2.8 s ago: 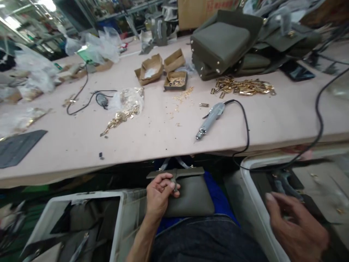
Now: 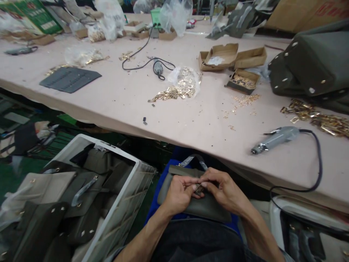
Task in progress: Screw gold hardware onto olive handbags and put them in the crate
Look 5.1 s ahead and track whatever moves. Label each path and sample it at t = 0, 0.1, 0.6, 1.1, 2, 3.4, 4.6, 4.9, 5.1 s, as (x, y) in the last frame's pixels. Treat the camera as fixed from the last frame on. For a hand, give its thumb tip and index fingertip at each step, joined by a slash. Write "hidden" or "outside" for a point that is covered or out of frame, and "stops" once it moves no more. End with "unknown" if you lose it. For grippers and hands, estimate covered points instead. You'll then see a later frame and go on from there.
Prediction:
gold rectangular clasp frame: (198, 183) (198, 183) (199, 186) (198, 189) (198, 187) (202, 180) (202, 174) stops
left hand: (202, 186)/(204, 183) (201, 186)/(203, 183) (200, 187)/(204, 185) (199, 188)/(203, 183) (198, 180)/(195, 181) (200, 177)/(201, 185) (204, 178)/(207, 173) (208, 181)/(214, 179) (210, 180)/(214, 178)
right hand: (204, 183)/(200, 187) (203, 183)/(198, 185) (202, 184)/(198, 185) (200, 183)/(199, 181) (202, 185)/(195, 184) (204, 175)/(205, 188) (204, 173)/(203, 178) (206, 171)/(204, 175) (207, 172)/(206, 175)

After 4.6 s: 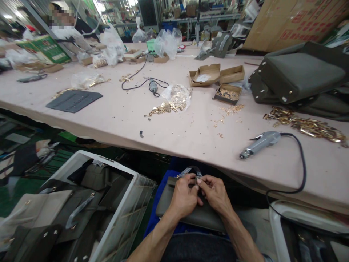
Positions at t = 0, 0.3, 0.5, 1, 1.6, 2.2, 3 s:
left hand: (198, 186)/(201, 181) (202, 188)/(208, 186) (203, 187)/(208, 185) (202, 187)/(208, 186) (202, 182)/(204, 188) (205, 183)/(202, 187) (203, 183)/(200, 185)

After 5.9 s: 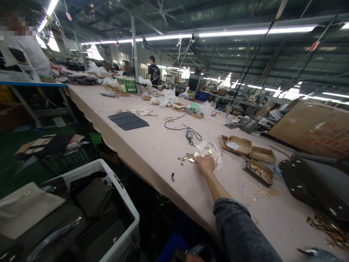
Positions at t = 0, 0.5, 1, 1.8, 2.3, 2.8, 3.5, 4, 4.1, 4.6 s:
thin gold backing plate: hidden (196, 159) (205, 176) (210, 191) outside outside outside stops
right hand: (198, 160)/(203, 159) (198, 160)/(198, 160) (208, 178)/(205, 178) (213, 192)/(212, 193) outside outside/(221, 261) outside outside stops

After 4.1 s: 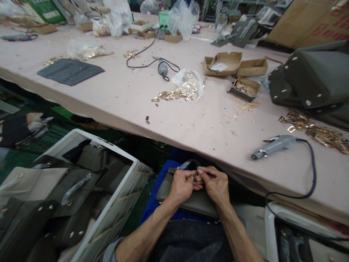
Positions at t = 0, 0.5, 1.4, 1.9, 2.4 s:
olive handbag: (189, 194) (189, 195) (196, 196) (193, 197) (194, 199)

